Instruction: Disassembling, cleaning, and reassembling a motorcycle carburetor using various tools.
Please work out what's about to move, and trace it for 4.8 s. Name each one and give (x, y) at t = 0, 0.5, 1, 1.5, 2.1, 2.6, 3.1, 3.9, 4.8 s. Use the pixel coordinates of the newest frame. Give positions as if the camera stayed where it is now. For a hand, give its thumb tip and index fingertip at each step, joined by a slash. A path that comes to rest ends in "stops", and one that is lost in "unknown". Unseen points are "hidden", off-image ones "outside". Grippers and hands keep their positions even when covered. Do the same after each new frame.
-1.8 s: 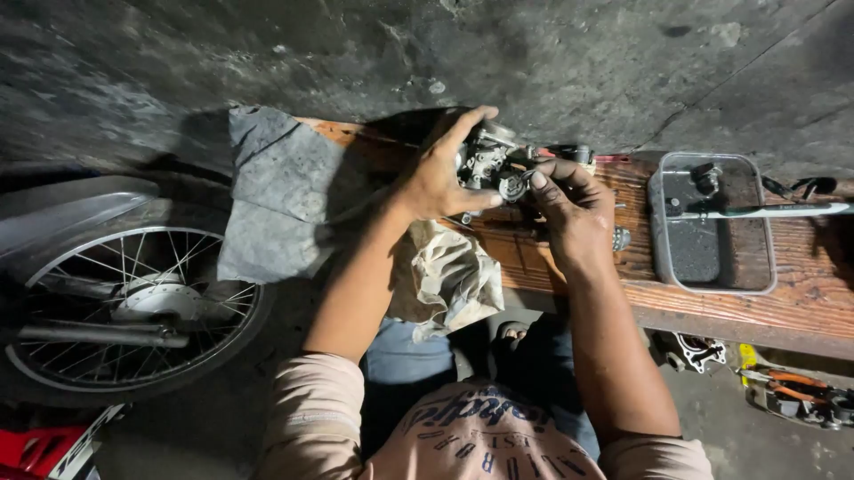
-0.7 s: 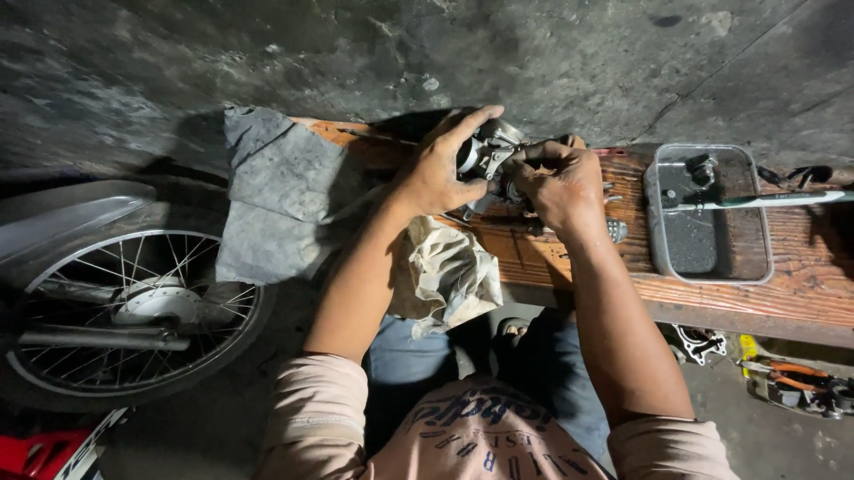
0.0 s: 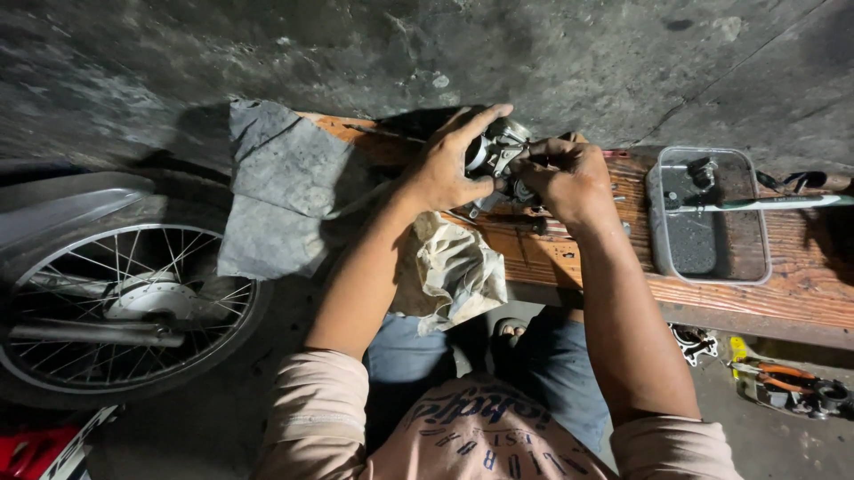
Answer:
right hand: (523, 169)/(524, 159) (520, 169)/(527, 157) (525, 168)/(526, 161) (513, 201)/(519, 163) (514, 217)/(519, 172) (511, 228)/(519, 170) stops

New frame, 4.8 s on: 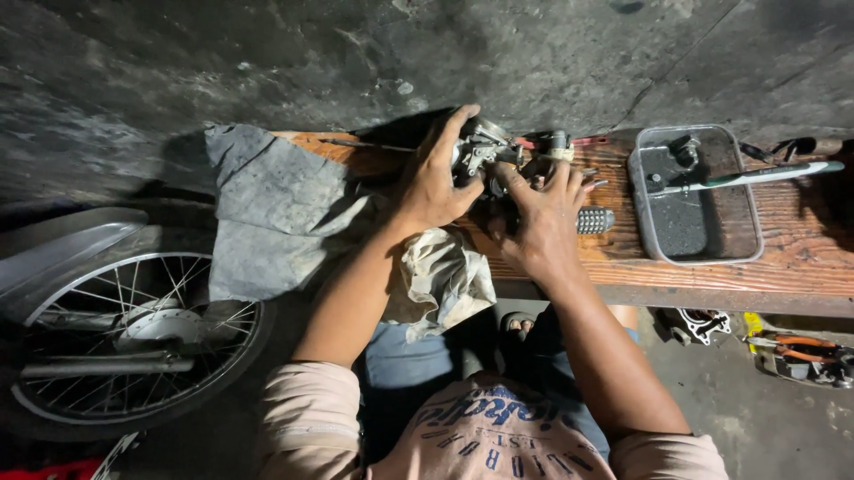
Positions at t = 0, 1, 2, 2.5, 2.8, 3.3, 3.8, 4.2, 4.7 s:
metal carburetor body: (480, 152) (486, 151) (488, 159) (501, 160) (499, 159) (502, 163) (500, 166) (491, 167) (485, 162)
small metal screw: (655, 177) (655, 177) (655, 177) (655, 177) hidden hidden hidden hidden (537, 172)
left hand: (477, 178)/(476, 107) (478, 175)/(486, 108) (483, 177)/(484, 105) (515, 161)/(531, 93) (509, 164)/(525, 109) (505, 163)/(516, 113) (497, 174)/(513, 129) (482, 183)/(500, 131) (481, 190)/(501, 137)
right hand: (495, 230)/(496, 169) (494, 229)/(496, 169) (650, 237)/(669, 194) (699, 225)/(707, 219) (691, 219)/(697, 210) (696, 218)/(705, 206) (696, 212)/(710, 204) (678, 193)/(685, 188) (548, 178)/(550, 166)

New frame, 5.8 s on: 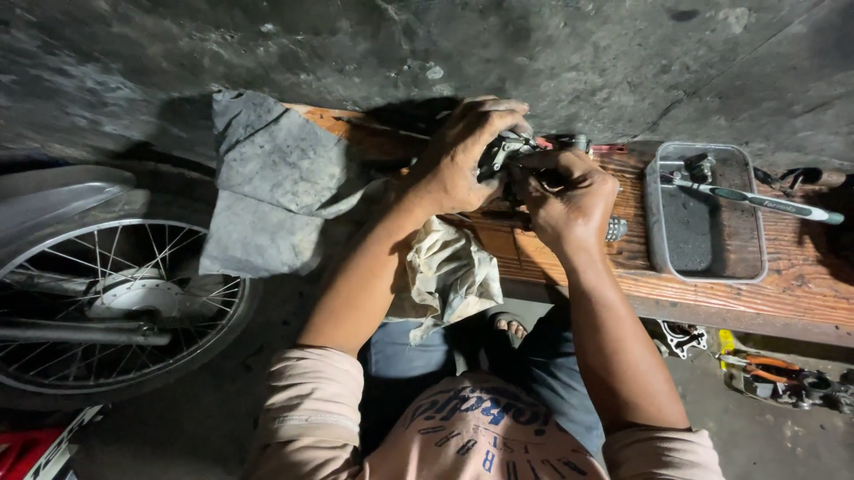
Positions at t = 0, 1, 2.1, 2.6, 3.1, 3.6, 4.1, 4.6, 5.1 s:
left hand: (505, 168)/(530, 120) (505, 171)/(519, 158) (509, 170)/(524, 159) (510, 167)/(526, 157) (513, 165)/(525, 154) stops
right hand: (527, 176)/(525, 164) (520, 177)/(524, 164) (524, 193)/(523, 166) stops

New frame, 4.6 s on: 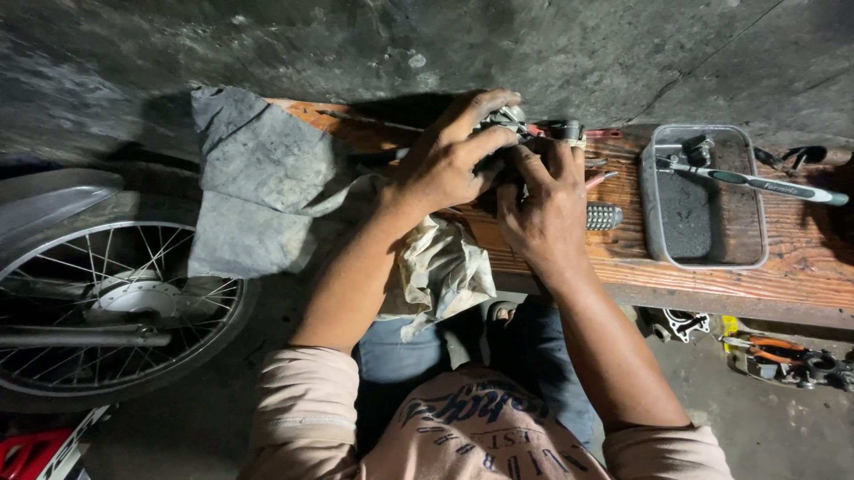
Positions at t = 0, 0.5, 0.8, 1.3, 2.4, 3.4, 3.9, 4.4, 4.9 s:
metal carburetor body: (504, 135) (503, 134) (503, 134) (501, 134) (502, 135) (501, 142) (505, 149) (498, 153) (484, 156)
left hand: (505, 153)/(516, 142) (488, 152)/(514, 137) (487, 154)/(514, 137) (485, 154)/(513, 136) (487, 160)/(506, 143) (495, 161)/(512, 145) (501, 159)/(509, 150) (496, 167)/(502, 158) (481, 167)/(480, 159)
right hand: (509, 187)/(504, 149) (514, 186)/(507, 137) (513, 187)/(506, 141) (508, 185)/(506, 144) (509, 183)/(507, 147) (528, 194)/(522, 158) (622, 223)/(625, 183) (612, 248)/(616, 221) (607, 264)/(612, 231)

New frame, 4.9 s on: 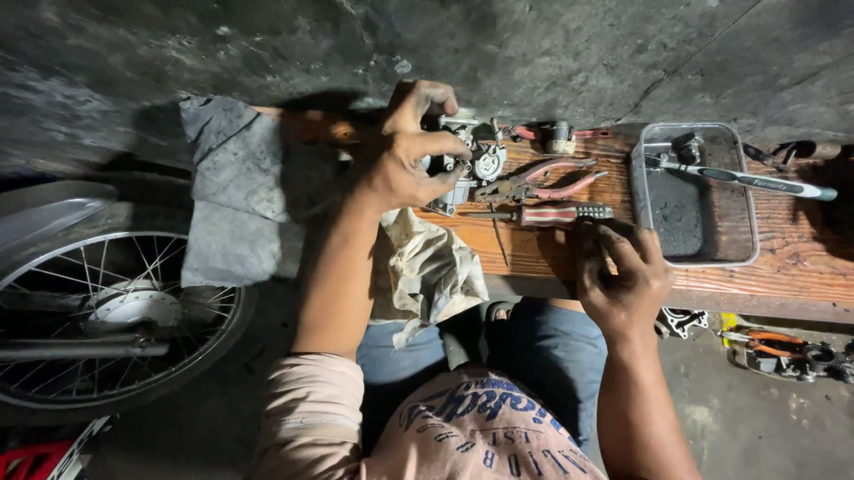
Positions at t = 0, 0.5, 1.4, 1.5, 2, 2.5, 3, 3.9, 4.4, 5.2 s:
metal carburetor body: (466, 157) (462, 157) (457, 152) (458, 151) (449, 139) stops
stars-and-stripes handled screwdriver: (558, 213) (556, 215) (574, 193) (564, 205) (549, 216) (552, 218) (546, 215) (547, 212) (556, 216) (556, 216)
green and white toothbrush: (741, 179) (741, 179) (741, 179) (741, 179) (741, 179) (741, 179) (741, 179) (741, 179) (753, 175) (754, 212)
left hand: (465, 168)/(463, 160) (456, 175)/(452, 160) (450, 166)/(450, 149) (450, 166)/(450, 149) (483, 177)/(480, 166) (517, 223)/(541, 204) (495, 239)/(495, 228) (489, 229)/(499, 204) (561, 214)/(600, 176) (645, 134)/(644, 149)
right hand: (594, 260)/(597, 227) (583, 253)/(591, 207) (619, 207)/(615, 168) (608, 230)/(600, 180) (565, 229)/(578, 202) (555, 235)/(571, 201) (548, 236)/(564, 205) (559, 235)/(571, 210) (715, 200)/(727, 166) (747, 216)/(743, 213)

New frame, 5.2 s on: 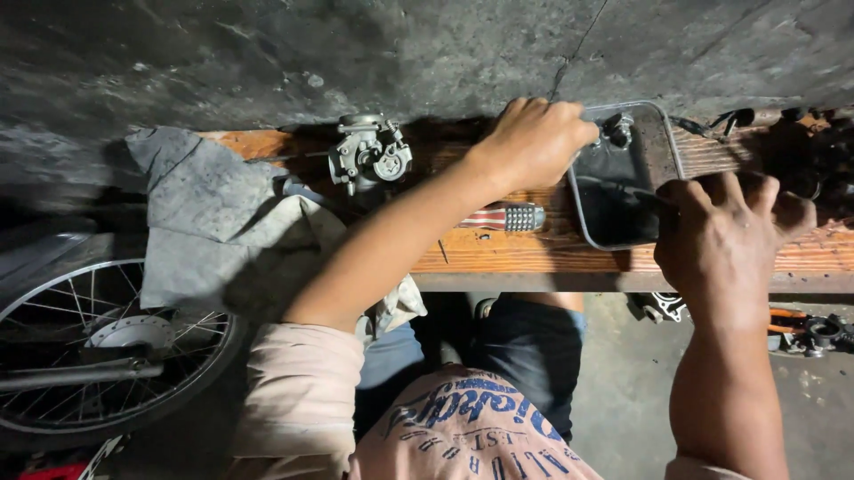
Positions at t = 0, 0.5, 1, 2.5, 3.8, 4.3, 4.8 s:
green and white toothbrush: (663, 203) (654, 215) (653, 214) (681, 192) (608, 215) stops
crumpled off-white rag: (327, 253) (327, 253) (327, 253) (327, 253) (327, 253) (336, 297) (364, 282)
small metal carburetor cover: (617, 129) (625, 135) (624, 138) (596, 151) (374, 215) (304, 266) (357, 251)
left hand: (567, 131)/(569, 146) (598, 129)/(592, 138) (594, 131)/(588, 144) (572, 160)/(611, 136) (383, 221)/(388, 192) (323, 267)/(322, 242) (370, 255)/(369, 234)
right hand: (679, 201)/(676, 198) (670, 238)/(682, 218) (670, 237)/(664, 212) (712, 211)/(714, 193) (442, 303)/(429, 276) (367, 324)/(358, 319) (412, 235)/(416, 240)

